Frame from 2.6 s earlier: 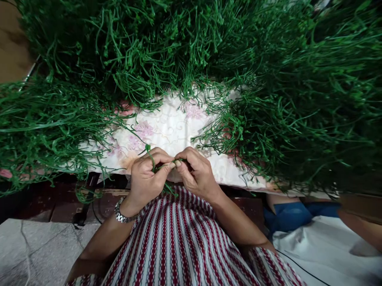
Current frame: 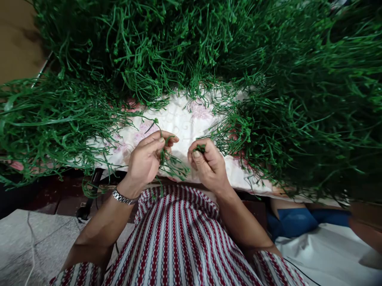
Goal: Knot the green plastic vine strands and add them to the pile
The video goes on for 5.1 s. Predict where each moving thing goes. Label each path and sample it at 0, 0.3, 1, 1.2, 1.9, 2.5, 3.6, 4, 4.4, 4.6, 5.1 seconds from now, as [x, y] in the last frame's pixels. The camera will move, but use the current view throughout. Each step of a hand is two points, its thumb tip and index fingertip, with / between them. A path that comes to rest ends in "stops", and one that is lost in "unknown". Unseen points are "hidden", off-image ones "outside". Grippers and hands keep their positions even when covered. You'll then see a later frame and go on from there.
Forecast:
green vine sprig: [167, 159] [169, 156] [175, 158] [173, 162] [172, 172] [170, 168] [171, 170] [156, 167] [166, 160] [172, 159] [170, 172]
left hand: [165, 141]/[173, 138] [172, 140]/[178, 136] [177, 152]/[185, 149] [175, 151]/[181, 147] [179, 156]/[176, 166] [175, 154]/[179, 161] [172, 155]/[171, 166] [164, 145]/[158, 156] [173, 143]/[174, 151] [177, 146]/[178, 154] [180, 154]/[177, 164]
right hand: [193, 152]/[189, 152] [180, 158]/[177, 152] [185, 159]/[182, 154] [175, 164]/[179, 164] [175, 179]/[175, 182] [177, 168]/[177, 170] [177, 172]/[175, 175] [181, 176]/[183, 182] [175, 161]/[174, 159] [172, 164]/[177, 165] [175, 178]/[177, 181]

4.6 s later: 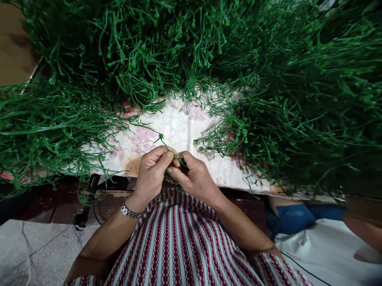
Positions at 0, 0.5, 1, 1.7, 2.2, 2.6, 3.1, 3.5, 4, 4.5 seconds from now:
green vine sprig: [170, 163] [169, 176] [160, 165] [167, 161] [171, 164] [172, 161] [170, 164] [172, 166] [163, 162] [170, 169]
left hand: [175, 150]/[176, 157] [178, 158]/[175, 168] [164, 142]/[164, 150] [167, 140]/[172, 138] [172, 159]/[170, 150] [169, 164]/[170, 154] [167, 168]/[171, 160] [173, 174]/[170, 175] [168, 163]/[161, 165] [173, 174]/[164, 177]
right hand: [171, 168]/[176, 168] [174, 182]/[176, 185] [197, 160]/[197, 168] [175, 159]/[175, 161] [179, 162]/[175, 165] [173, 167]/[174, 164] [175, 170]/[174, 167] [175, 172]/[174, 172] [175, 165]/[174, 165] [169, 184]/[180, 189]

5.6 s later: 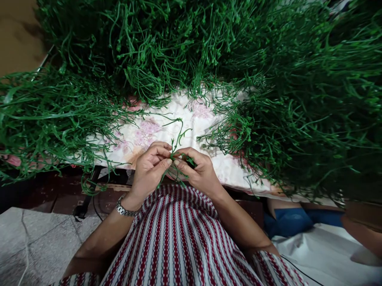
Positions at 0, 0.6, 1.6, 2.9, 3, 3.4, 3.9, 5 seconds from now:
green vine sprig: [173, 156] [177, 157] [177, 168] [176, 168] [175, 170] [166, 154] [175, 155] [165, 154]
left hand: [173, 160]/[170, 156] [171, 159]/[170, 160] [176, 171]/[168, 174] [176, 175]/[166, 181] [175, 175]/[165, 181] [168, 161]/[160, 169] [175, 159]/[170, 168] [167, 157]/[162, 162]
right hand: [176, 162]/[174, 157] [173, 163]/[178, 162] [177, 176]/[184, 180] [176, 178]/[180, 180] [175, 179]/[180, 181] [182, 162]/[182, 167] [175, 165]/[183, 170] [187, 166]/[188, 175]

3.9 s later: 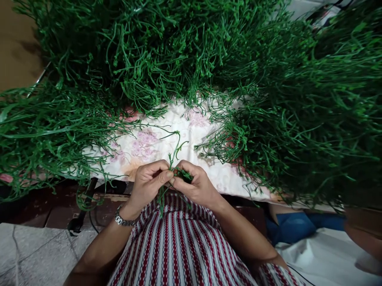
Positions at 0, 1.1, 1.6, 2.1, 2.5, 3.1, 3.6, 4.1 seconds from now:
green vine sprig: [171, 167] [162, 167] [174, 170] [169, 169] [173, 171] [158, 160] [162, 165] [164, 165]
left hand: [171, 171]/[166, 181] [164, 170]/[159, 174] [175, 176]/[171, 178] [171, 167]/[168, 170] [174, 176]/[172, 175] [160, 161]/[155, 163] [168, 171]/[165, 172] [171, 173]/[169, 174]
right hand: [172, 178]/[181, 182] [183, 180]/[185, 188] [176, 166]/[180, 173] [178, 169]/[175, 170] [179, 171]/[176, 171] [192, 169]/[188, 170] [176, 169]/[180, 170] [174, 173]/[175, 171]

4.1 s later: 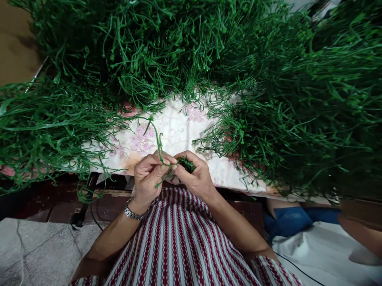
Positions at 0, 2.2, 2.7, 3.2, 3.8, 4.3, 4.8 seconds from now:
small bunch of tangled green strands: [209, 141] [209, 141] [219, 135] [173, 138] [168, 151] [171, 154] [172, 156]
left hand: [168, 165]/[167, 166] [172, 161]/[179, 156] [226, 148]/[236, 125] [170, 146]/[172, 131] [147, 157]/[159, 133] [195, 154]/[209, 138] [195, 155]/[202, 155]

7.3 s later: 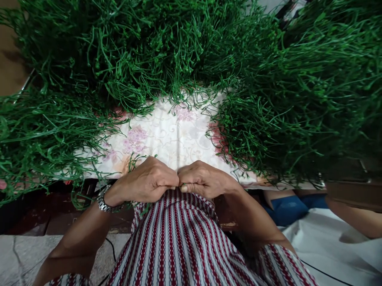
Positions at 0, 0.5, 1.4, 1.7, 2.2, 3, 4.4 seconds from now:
small bunch of tangled green strands: [152, 191] [154, 187] [156, 184] [156, 183] [156, 183] [152, 189] [155, 184]
left hand: [164, 180]/[162, 192] [172, 164]/[177, 169] [167, 161]/[171, 151] [172, 159]/[174, 147] [170, 160]/[170, 163] [171, 170]/[169, 173] [176, 160]/[170, 166]
right hand: [181, 191]/[193, 192] [190, 165]/[189, 168] [170, 165]/[170, 161] [174, 164]/[169, 158] [174, 163]/[172, 158] [173, 174]/[174, 175] [175, 164]/[177, 170]

